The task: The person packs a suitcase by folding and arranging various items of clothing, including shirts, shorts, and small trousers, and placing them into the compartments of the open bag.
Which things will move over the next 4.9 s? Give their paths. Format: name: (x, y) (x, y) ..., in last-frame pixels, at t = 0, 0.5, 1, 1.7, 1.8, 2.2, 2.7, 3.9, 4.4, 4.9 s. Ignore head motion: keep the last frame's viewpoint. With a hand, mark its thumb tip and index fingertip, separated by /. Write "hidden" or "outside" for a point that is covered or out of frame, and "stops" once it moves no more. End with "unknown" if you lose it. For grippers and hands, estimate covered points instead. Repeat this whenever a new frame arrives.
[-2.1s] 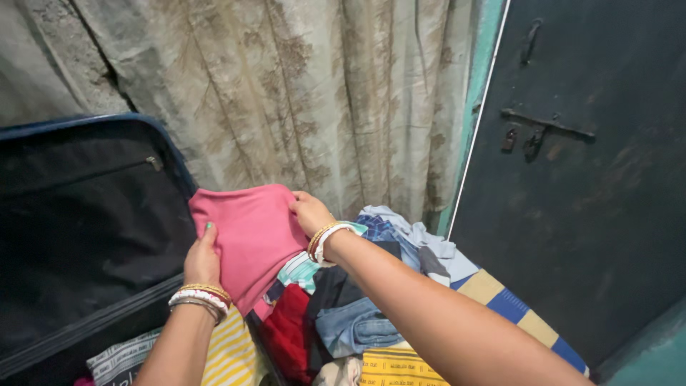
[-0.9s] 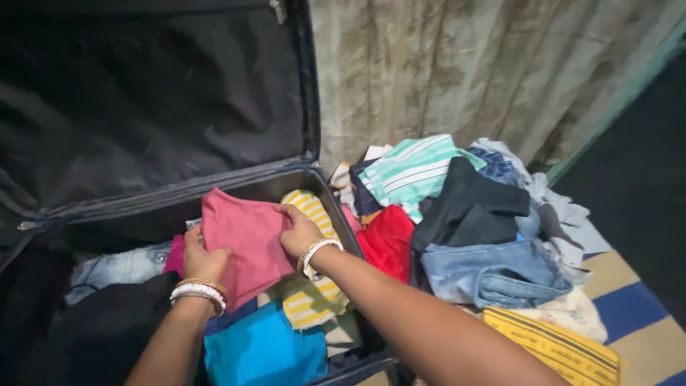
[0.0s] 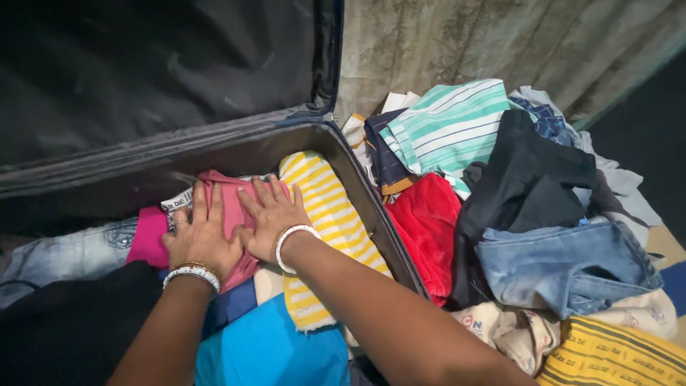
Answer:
pink folded garment: (232, 220) (234, 218) (239, 219) (234, 247) stops
small faded blue jeans: (566, 266) (566, 266) (566, 266) (566, 266) (566, 266) (566, 266) (557, 303) (528, 326) (640, 186) hidden
left hand: (241, 234)/(218, 187) (240, 235)/(217, 191) (237, 232)/(216, 190) (275, 217)/(260, 173) (299, 208)/(288, 164) (432, 221)/(433, 193) (483, 277)/(482, 258) (393, 70)/(351, 8) unknown
right hand: (239, 232)/(241, 188) (241, 233)/(243, 188) (240, 233)/(243, 191) (294, 238)/(285, 216) (307, 228)/(300, 211) (456, 230)/(447, 215) (543, 285)/(526, 258) (399, 130)/(375, 43) unknown

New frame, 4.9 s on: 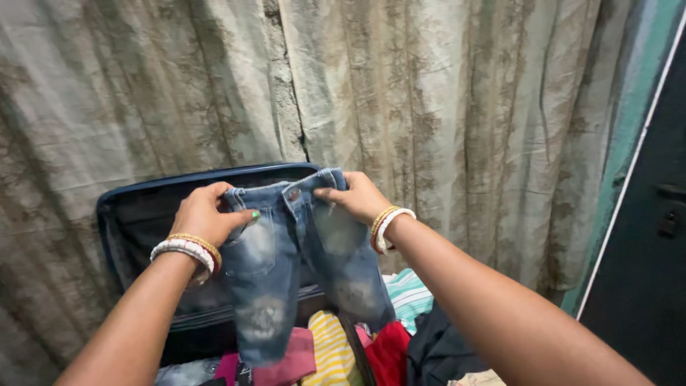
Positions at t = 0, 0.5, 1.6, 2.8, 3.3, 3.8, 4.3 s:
small faded blue jeans: (298, 252) (272, 295) (261, 291) (267, 308) (288, 312) (274, 315) (272, 322)
left hand: (252, 217)/(238, 203) (237, 246)/(233, 239) (229, 227)/(228, 218) (223, 278)/(232, 275) (258, 291)/(268, 280) (269, 276)/(272, 264) (209, 245)/(213, 243)
right hand: (318, 193)/(317, 193) (299, 235)/(294, 228) (271, 278)/(266, 264) (272, 278)/(260, 264) (285, 270)/(279, 272) (273, 254)/(271, 255) (302, 219)/(307, 220)

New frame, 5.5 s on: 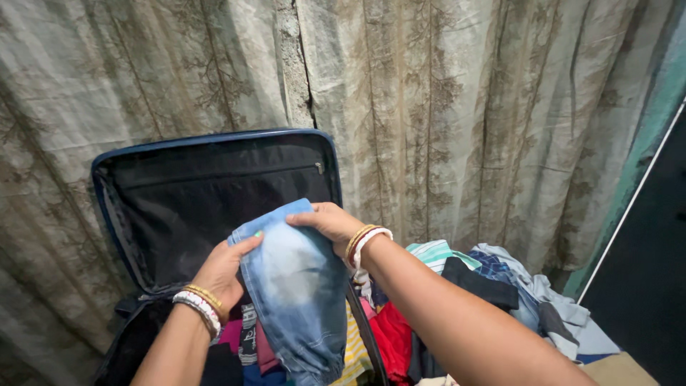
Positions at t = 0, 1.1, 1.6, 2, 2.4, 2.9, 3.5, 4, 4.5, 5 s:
small faded blue jeans: (295, 284) (273, 256) (283, 267) (285, 260) (291, 255) (305, 238) (311, 233) (296, 228) (294, 231) (289, 247)
left hand: (262, 233)/(271, 229) (216, 214)/(247, 209) (263, 235)/(270, 231) (266, 253)/(273, 237) (265, 248)/(263, 245) (250, 250)/(278, 239) (304, 250)/(300, 218) (327, 264)/(310, 213) (311, 233)/(307, 213) (269, 218)/(237, 218)
right hand: (288, 220)/(281, 223) (287, 229)/(281, 225) (295, 234)/(286, 227) (305, 236)/(294, 219) (308, 226)/(295, 223) (316, 216)/(304, 225) (314, 219)/(302, 215) (319, 190)/(300, 210) (309, 207)/(303, 213) (301, 215)/(290, 216)

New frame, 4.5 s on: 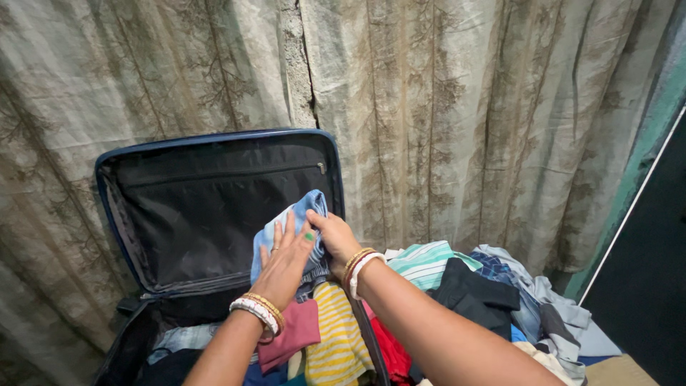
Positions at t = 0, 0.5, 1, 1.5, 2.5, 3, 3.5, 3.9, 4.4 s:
small faded blue jeans: (295, 236) (289, 251) (288, 266) (274, 271) (248, 303) (202, 338) (192, 331) (203, 312) (209, 319)
left hand: (311, 238)/(307, 217) (269, 222)/(236, 222) (265, 239)/(262, 244) (228, 244)/(237, 264) (222, 323)/(220, 292) (180, 369)/(171, 336) (202, 321)/(202, 326) (208, 315)/(211, 311) (190, 327)/(189, 320)
right hand: (310, 212)/(303, 217) (301, 220)/(290, 220) (289, 235)/(294, 232) (292, 257)/(291, 271) (274, 287)/(275, 284) (236, 331)/(237, 317) (216, 305)/(216, 319) (207, 324)/(214, 305) (243, 309)/(240, 304)

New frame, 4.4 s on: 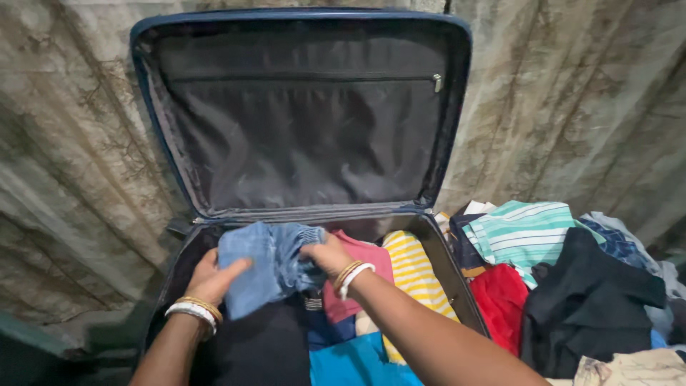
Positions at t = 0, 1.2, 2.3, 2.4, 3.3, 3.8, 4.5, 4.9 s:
left hand: (239, 261)/(237, 251) (267, 272)/(260, 250) (268, 294)/(241, 265) (267, 295)/(240, 264) (260, 286)/(241, 269) (347, 285)/(344, 255) (512, 313)/(514, 268) (618, 383)/(609, 343)
right hand: (302, 253)/(299, 245) (293, 279)/(280, 256) (312, 294)/(310, 256) (310, 295)/(310, 255) (339, 286)/(353, 251) (370, 283)/(370, 254) (536, 297)/(530, 267) (625, 349)/(615, 328)

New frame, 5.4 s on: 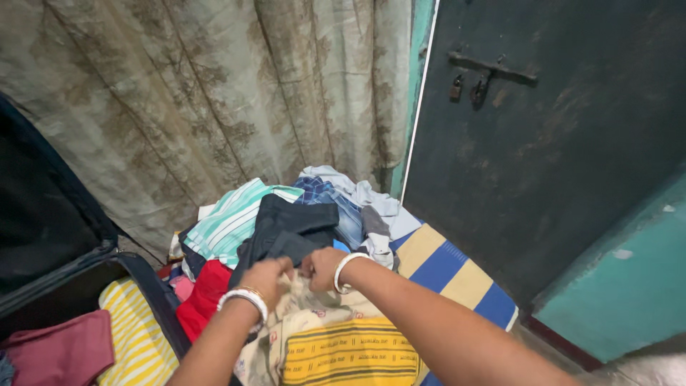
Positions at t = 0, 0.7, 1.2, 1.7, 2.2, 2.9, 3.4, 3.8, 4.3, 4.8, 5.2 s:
beige printed shorts: (311, 306) (232, 256) (69, 267) outside (64, 312) outside outside outside outside outside outside
left hand: (286, 287)/(289, 276) (127, 159)/(102, 149) outside outside outside outside outside outside outside unknown
right hand: (315, 288)/(309, 277) (168, 154)/(193, 143) outside outside outside outside outside outside outside outside outside

